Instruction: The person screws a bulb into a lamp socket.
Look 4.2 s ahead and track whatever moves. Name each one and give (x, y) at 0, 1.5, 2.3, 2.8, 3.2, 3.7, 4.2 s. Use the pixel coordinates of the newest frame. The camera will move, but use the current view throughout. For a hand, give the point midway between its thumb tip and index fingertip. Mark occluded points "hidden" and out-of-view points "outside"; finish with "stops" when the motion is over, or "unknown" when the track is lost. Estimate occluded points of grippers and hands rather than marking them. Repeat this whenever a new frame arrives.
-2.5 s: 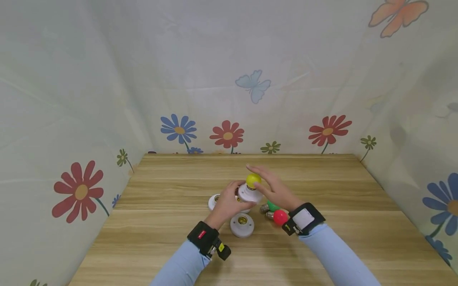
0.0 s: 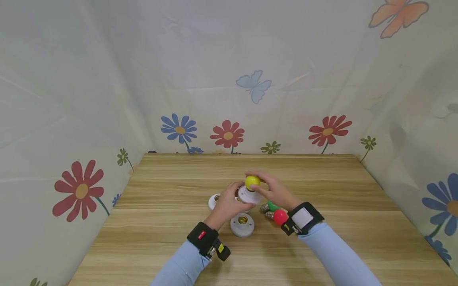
yellow light bulb: (252, 183) (253, 183) (248, 180) (241, 175) (199, 161) (184, 176) (179, 180)
white lamp socket: (249, 195) (251, 196) (247, 193) (242, 188) (202, 170) (183, 186) (183, 189)
left hand: (254, 191) (255, 193) (251, 190) (244, 185) (207, 170) (187, 184) (185, 178)
right hand: (250, 180) (253, 181) (302, 172) (307, 193) stops

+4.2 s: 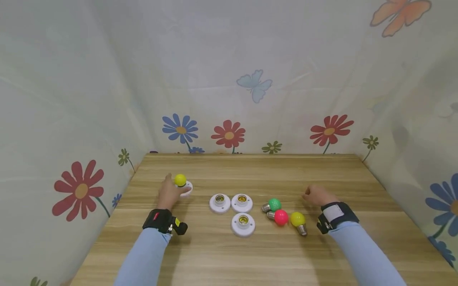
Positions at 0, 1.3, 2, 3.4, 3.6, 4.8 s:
white lamp socket: (220, 203) (220, 203) (220, 193) (244, 177) (245, 178) (248, 182)
red light bulb: (280, 218) (280, 218) (280, 218) (280, 218) (278, 216) (251, 164)
left hand: (185, 178) (221, 190) (225, 191) (248, 176) (249, 177) (253, 180)
right hand: (307, 194) (307, 195) (308, 196) (292, 196) (282, 209) (252, 164)

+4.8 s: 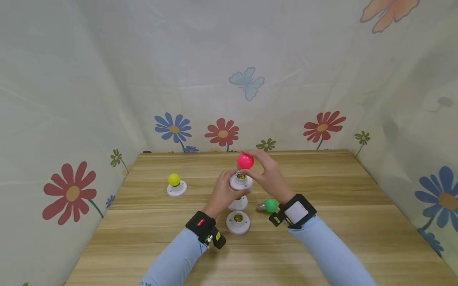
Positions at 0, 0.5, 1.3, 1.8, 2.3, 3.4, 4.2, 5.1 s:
red light bulb: (245, 162) (243, 171) (243, 172) stops
right hand: (246, 162) (242, 170) stops

